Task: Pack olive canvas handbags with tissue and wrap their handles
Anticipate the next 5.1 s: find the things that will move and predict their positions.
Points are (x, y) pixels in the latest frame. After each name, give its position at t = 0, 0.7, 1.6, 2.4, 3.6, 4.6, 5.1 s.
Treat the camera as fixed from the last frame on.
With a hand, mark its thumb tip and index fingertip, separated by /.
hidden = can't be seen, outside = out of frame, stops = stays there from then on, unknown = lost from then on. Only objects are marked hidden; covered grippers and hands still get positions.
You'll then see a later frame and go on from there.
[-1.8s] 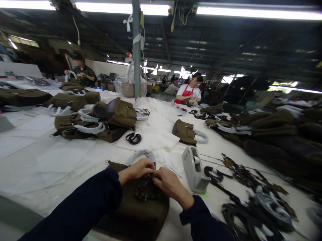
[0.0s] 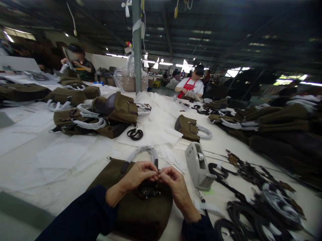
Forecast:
leopard-pattern bag charm: (151, 186) (153, 184) (151, 186) (155, 183) (140, 189) (139, 193) (145, 190)
left hand: (158, 174)/(157, 173) (157, 173)/(156, 175) (157, 174)/(154, 176) (153, 175)/(151, 177) (146, 178)/(139, 187) (145, 186)/(145, 191) (146, 185)/(146, 189)
right hand: (162, 174)/(164, 176) (160, 172)/(159, 175) (156, 174)/(155, 178) (161, 191)/(157, 178) (144, 187)/(144, 186) (145, 200)/(141, 197) unknown

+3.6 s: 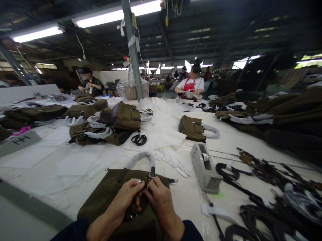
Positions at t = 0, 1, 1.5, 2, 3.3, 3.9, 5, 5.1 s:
olive canvas handbag with wrapped handles: (128, 208) (128, 208) (128, 208) (128, 187) (121, 190) (133, 203) stops
leopard-pattern bag charm: (141, 191) (140, 195) (146, 192) (148, 184) (135, 185) (145, 179) (150, 184) (150, 184)
white tissue sheet: hidden hidden hidden hidden (146, 212) (155, 213) (146, 203) (145, 203)
left hand: (145, 181)/(141, 190) (145, 188)/(146, 193) (146, 187)/(148, 191) (146, 185)/(147, 189) (145, 176)/(141, 186) (153, 173)/(150, 177) (156, 179)/(150, 192) (156, 181)/(150, 192)
right hand: (146, 190)/(146, 189) (144, 202)/(141, 199) unknown

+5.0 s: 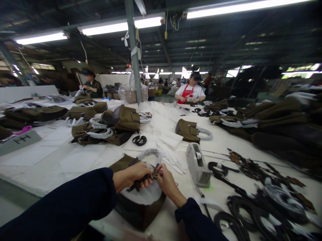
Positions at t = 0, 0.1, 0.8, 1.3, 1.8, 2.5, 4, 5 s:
white tissue sheet: (146, 193) (145, 194) (142, 191) (140, 188) (137, 188) (136, 181) (129, 182) (127, 182)
left hand: (155, 172)/(150, 182) (155, 173)/(150, 183) (147, 175)/(144, 182) (146, 179)/(142, 182) (143, 179)/(141, 179) (137, 177)/(136, 184) (142, 189)/(151, 179) (143, 189)/(149, 184)
right hand: (159, 177)/(158, 172) (159, 176)/(158, 171) (158, 177)/(156, 172) (154, 186)/(153, 179) (154, 193)/(152, 194) (146, 174)/(146, 176) (147, 173)/(146, 173) (149, 178)/(149, 182)

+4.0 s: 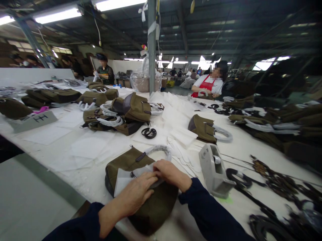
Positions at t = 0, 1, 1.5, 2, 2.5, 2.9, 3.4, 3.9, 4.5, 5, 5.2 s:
left hand: (151, 191)/(161, 181) (152, 190)/(159, 186) (157, 176)/(156, 181) (156, 176)/(159, 178) (158, 183)/(159, 185) (158, 183)/(160, 184) (156, 176)/(159, 178) (155, 172)/(157, 175) (156, 172)/(157, 177) stops
right hand: (156, 171)/(155, 171) (158, 177)/(158, 182) (164, 179)/(160, 174) (162, 191)/(158, 177) (167, 188)/(161, 180) (166, 188)/(160, 178) (160, 193)/(156, 180) (153, 184)/(150, 182) (157, 189)/(149, 183) (161, 185)/(155, 183) (160, 189)/(154, 180)

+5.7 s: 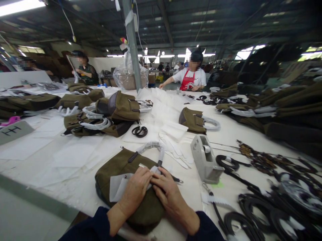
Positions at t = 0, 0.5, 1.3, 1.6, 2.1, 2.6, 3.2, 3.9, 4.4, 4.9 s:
piece of clear tape: hidden hidden hidden hidden (223, 177) (199, 187) (151, 174) (151, 175) (152, 174) hidden
left hand: (151, 177)/(154, 178) (151, 180)/(155, 180) (146, 186)/(153, 182) (145, 187)/(152, 183) (145, 187)/(152, 183) (145, 187)/(151, 182) (145, 187)/(149, 186) (146, 188)/(150, 184) (144, 185)/(149, 182) (145, 177)/(147, 176)
right hand: (157, 186)/(148, 180) (161, 182)/(152, 174) (219, 163)/(217, 163) (214, 163)/(213, 166) (225, 175)/(226, 181) (203, 183)/(205, 188) (151, 175)/(153, 180) (150, 177)/(155, 180) (155, 178)/(154, 174) (152, 179)/(147, 170)

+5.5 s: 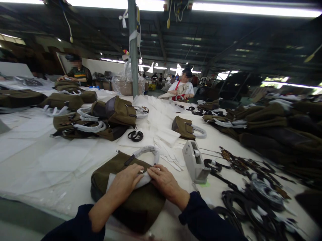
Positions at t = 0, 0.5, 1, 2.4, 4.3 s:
white tissue sheet: (131, 181) (127, 184) (124, 188) (118, 201) (119, 211)
left hand: (141, 176)/(143, 173) (128, 181)/(132, 172) (122, 189)/(123, 190) (107, 201)/(111, 202) (104, 233)/(106, 213)
right hand: (151, 181)/(146, 171) (135, 181)/(133, 177) (136, 179)/(135, 179) (126, 192)/(129, 192) (141, 206)/(135, 195)

